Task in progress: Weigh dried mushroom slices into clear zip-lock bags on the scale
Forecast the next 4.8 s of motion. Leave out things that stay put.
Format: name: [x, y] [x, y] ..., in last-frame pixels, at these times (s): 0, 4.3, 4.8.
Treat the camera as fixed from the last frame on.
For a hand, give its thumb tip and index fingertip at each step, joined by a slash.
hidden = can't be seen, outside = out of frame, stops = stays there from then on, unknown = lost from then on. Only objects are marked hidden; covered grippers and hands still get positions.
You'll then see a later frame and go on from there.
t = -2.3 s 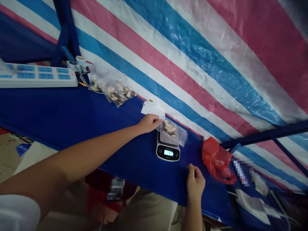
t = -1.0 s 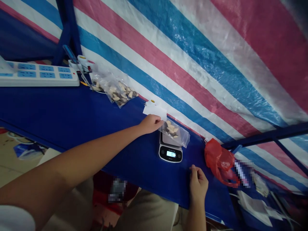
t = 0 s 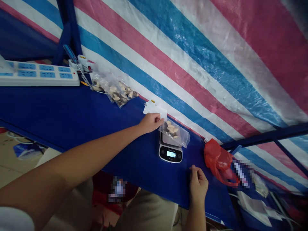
left hand: [164, 120]/[155, 123] [155, 122]/[159, 120] [155, 122]/[159, 119]

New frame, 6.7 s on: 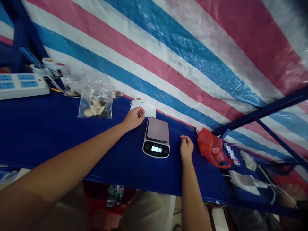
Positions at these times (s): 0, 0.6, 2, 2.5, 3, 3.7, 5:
red plastic bag: [212, 147] [212, 147] [212, 147] [212, 147] [207, 149] [197, 152] [202, 150]
right hand: [183, 139]/[180, 137] [177, 137]/[177, 139] [187, 145]/[186, 142] unknown

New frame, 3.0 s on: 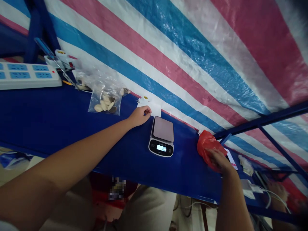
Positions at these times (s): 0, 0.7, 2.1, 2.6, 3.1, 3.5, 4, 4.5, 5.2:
red plastic bag: [209, 151] [201, 154] [204, 152] [203, 153] [202, 154] [204, 148] [208, 156] [210, 159] [194, 152]
left hand: [149, 114]/[151, 114] [149, 115]/[151, 115] [149, 116]/[150, 116] [147, 110]/[148, 109] [145, 107]/[146, 106] [145, 108]/[146, 107] [146, 110]/[148, 109] stops

